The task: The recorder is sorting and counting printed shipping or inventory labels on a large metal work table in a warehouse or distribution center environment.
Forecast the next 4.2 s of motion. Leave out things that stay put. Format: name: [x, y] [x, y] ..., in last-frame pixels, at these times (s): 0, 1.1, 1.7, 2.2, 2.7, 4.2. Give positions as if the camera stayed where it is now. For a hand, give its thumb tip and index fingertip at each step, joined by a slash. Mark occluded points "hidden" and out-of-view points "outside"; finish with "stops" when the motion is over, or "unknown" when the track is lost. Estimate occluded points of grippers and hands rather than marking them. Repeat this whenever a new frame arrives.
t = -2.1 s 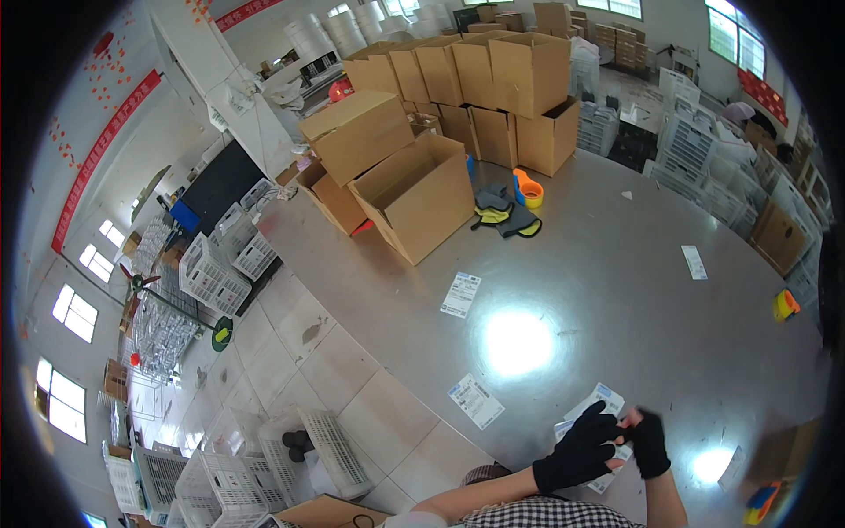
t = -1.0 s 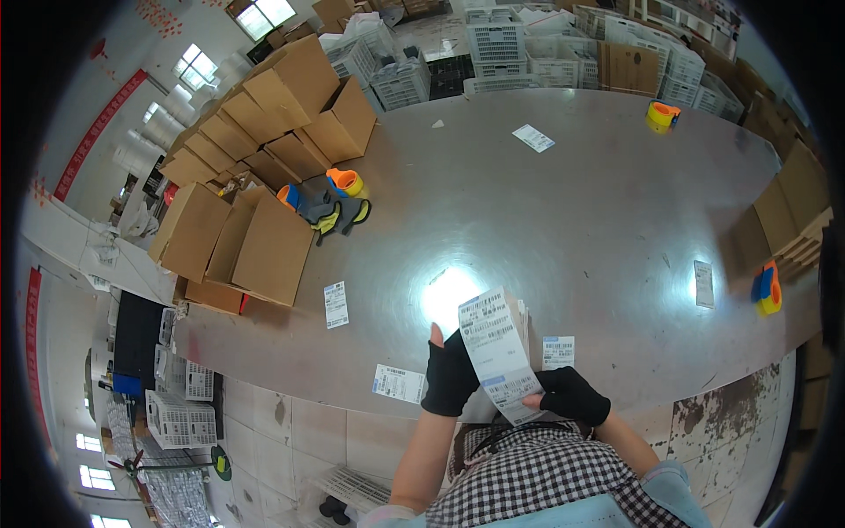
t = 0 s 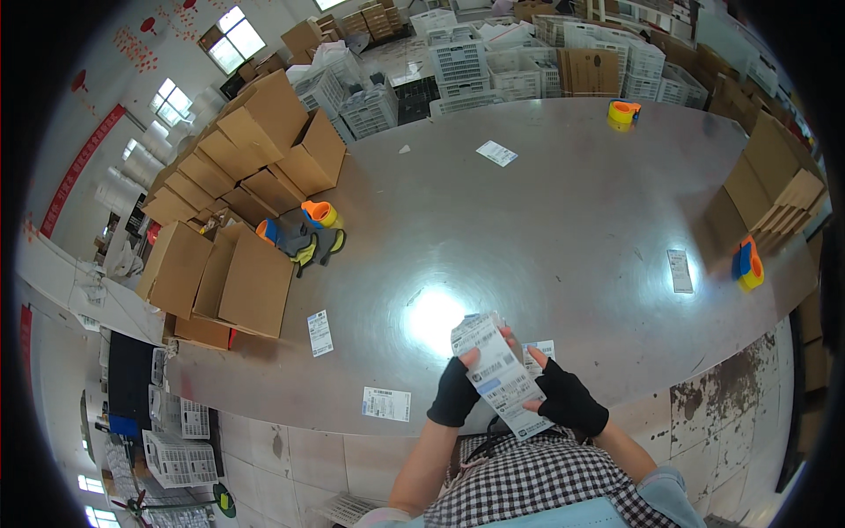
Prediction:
left hand: [476, 352]/[495, 328] [498, 367]/[506, 354] [491, 371]/[492, 350] [492, 377]/[506, 357] [475, 363]/[491, 349] [482, 369]/[484, 343]
right hand: [528, 400]/[524, 369] [524, 371]/[527, 353] [530, 402]/[529, 388] [516, 382]/[524, 358] [527, 400]/[523, 380] [533, 407]/[530, 395]

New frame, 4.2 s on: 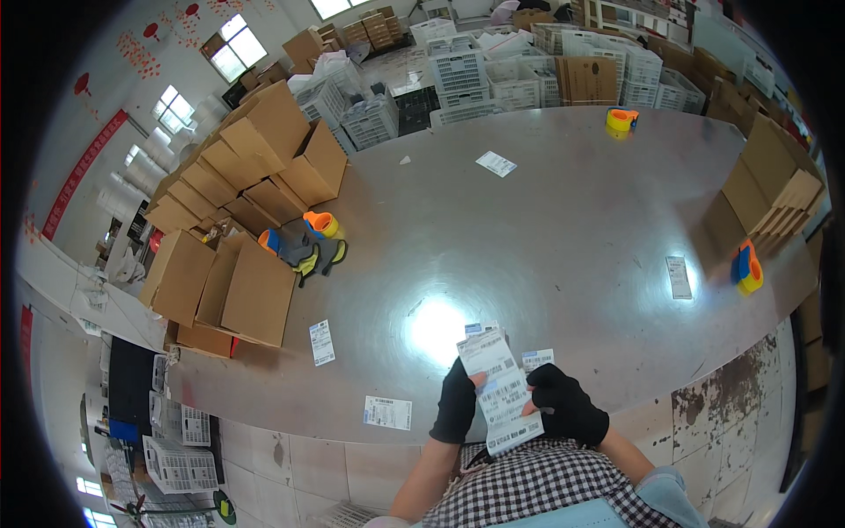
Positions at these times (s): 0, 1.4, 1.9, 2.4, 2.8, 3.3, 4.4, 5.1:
fan-folded strip of white shipping labels: [500, 388] [497, 394] [487, 376] [501, 367] [505, 365] [498, 349] [499, 381] [504, 372]
white printed shipping label: hidden hidden hidden [545, 413] [551, 413] [548, 411] [536, 371] [536, 371]
left hand: [482, 378]/[485, 352] [478, 379]/[482, 358] [472, 377]/[477, 365] [509, 378]/[506, 353] [512, 377]/[507, 370] [509, 371]/[505, 366] [496, 354]/[484, 359] [517, 389]/[510, 372]
right hand: [532, 415]/[529, 403] [529, 419]/[526, 405] [529, 421]/[534, 405] [552, 420]/[566, 405] [554, 422]/[570, 409] [553, 417]/[562, 407] [559, 366]/[559, 354] [535, 402]/[517, 379]

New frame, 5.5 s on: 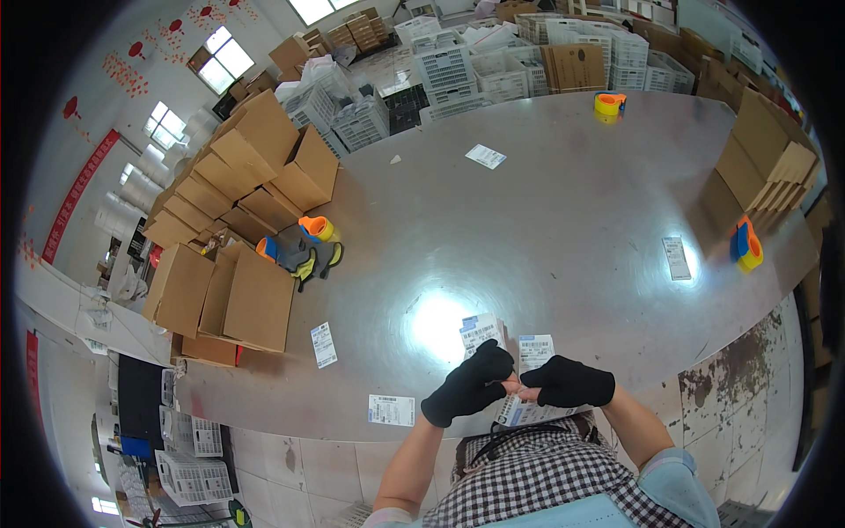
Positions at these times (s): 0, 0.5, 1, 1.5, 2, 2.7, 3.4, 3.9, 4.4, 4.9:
fan-folded strip of white shipping labels: [483, 343] [484, 341] [481, 366] [486, 368] [495, 380] [493, 374] [481, 373] [489, 350] [485, 353] [468, 352]
white printed shipping label: [537, 409] [533, 410] [558, 333] [367, 338] [340, 341] stops
white printed shipping label: hidden hidden hidden hidden hidden hidden [505, 407] [531, 389] [541, 402] [527, 398]
left hand: [513, 389]/[509, 381] [510, 385]/[507, 381] [478, 351]/[465, 363] [551, 421]/[528, 412] [511, 382]/[496, 378] [480, 370]/[495, 359] [465, 367]/[475, 359] [471, 357]/[467, 348] [520, 380]/[516, 369] [524, 373]/[516, 371]
right hand: [522, 396]/[518, 389] [524, 394]/[517, 386] [566, 340]/[566, 343] [386, 345]/[384, 341] [508, 337]/[511, 352] [520, 403]/[518, 383] [515, 394]/[512, 379] [524, 368]/[520, 364] [537, 383]/[532, 371] [544, 381]/[546, 379]

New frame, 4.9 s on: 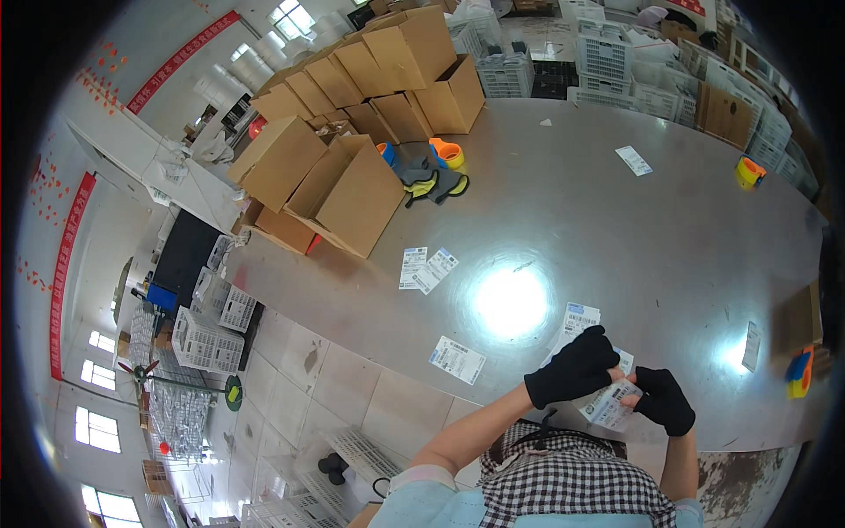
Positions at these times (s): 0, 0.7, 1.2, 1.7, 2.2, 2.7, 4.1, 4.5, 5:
fan-folded strip of white shipping labels: [572, 337] [559, 374] [553, 367] [585, 376] [576, 370] [588, 390] [605, 379] [595, 376] [589, 379]
white printed shipping label: [613, 405] [539, 290] [405, 274] stops
left hand: [612, 380]/[605, 375] [611, 418]/[591, 409] [608, 411]/[593, 397] [620, 406]/[623, 379] [566, 350]/[586, 350] [575, 362]/[588, 354] [578, 365]/[596, 358] [581, 372]/[592, 360] [576, 368]/[584, 345]
right hand: [623, 396]/[623, 395] [552, 293]/[550, 290] [577, 308]/[578, 320] [605, 385]/[596, 367] [595, 411]/[593, 395] [610, 422]/[611, 416] [607, 398]/[614, 391] [599, 404]/[602, 387] [606, 411]/[612, 399]

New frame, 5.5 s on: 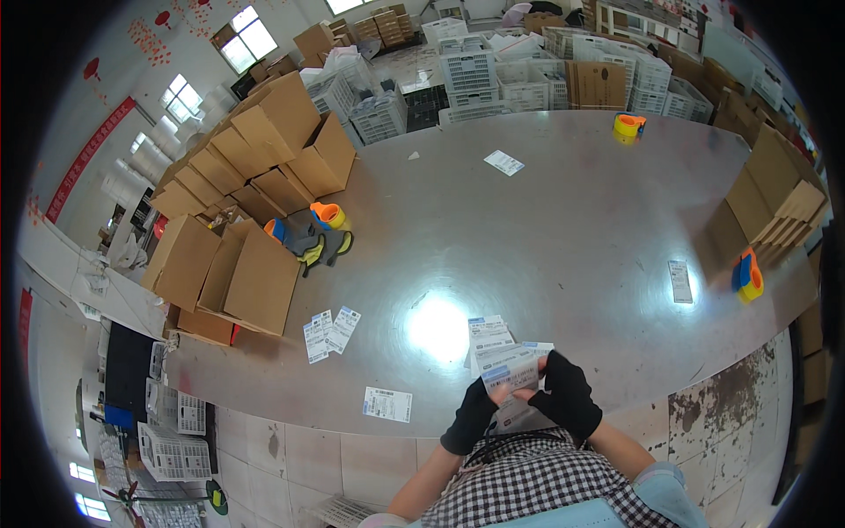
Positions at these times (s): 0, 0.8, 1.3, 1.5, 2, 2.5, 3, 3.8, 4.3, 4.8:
fan-folded strip of white shipping labels: [511, 376] [500, 389] [508, 376] [489, 367] [506, 385] [507, 371] [507, 370] [498, 346] [511, 386] [500, 370]
white printed shipping label: hidden hidden hidden hidden hidden hidden [538, 408] [545, 414] [548, 380] [562, 371]
left hand: [496, 383]/[509, 365] [485, 376]/[485, 354] [496, 378]/[505, 367] [464, 367]/[483, 354] [497, 383]/[497, 355] [495, 380]/[498, 363] [516, 386]/[508, 370] [520, 370]/[499, 374] [530, 380]/[509, 371] [536, 390]/[529, 363]
right hand: [520, 389]/[531, 379] [530, 416]/[529, 402] [518, 386]/[527, 374] [522, 406]/[523, 390] [534, 400]/[526, 368] [532, 394]/[537, 384] [538, 398]/[534, 382] [537, 399]/[539, 394] [544, 362]/[541, 356] [524, 397]/[511, 376]

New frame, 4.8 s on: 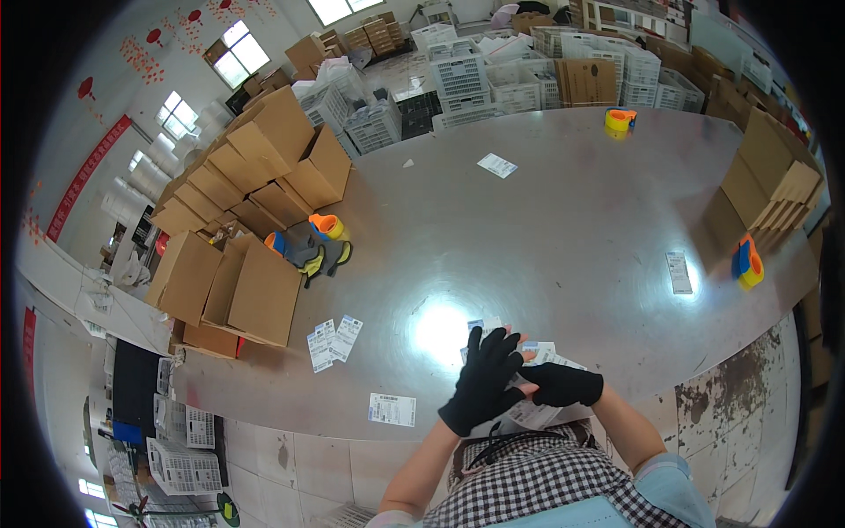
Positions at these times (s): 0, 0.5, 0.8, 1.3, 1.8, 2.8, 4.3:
fan-folded strip of white shipping labels: [499, 370] [490, 343] [499, 360] [480, 362] [496, 378] [499, 391] [501, 387]
white printed shipping label: [539, 412] [546, 415] [541, 404] [515, 401] [375, 361] [360, 342] [360, 342]
left hand: [536, 388]/[528, 362] [517, 392]/[511, 385] [506, 377]/[496, 374] [471, 343]/[458, 355] [526, 373]/[504, 374] [451, 377]/[472, 374] [481, 375]/[493, 364]
right hand: [526, 395]/[512, 376] [524, 398]/[519, 389] [531, 394]/[527, 388] [526, 396]/[530, 392] [463, 420]/[457, 410] [523, 406]/[514, 393] [525, 405]/[527, 395]

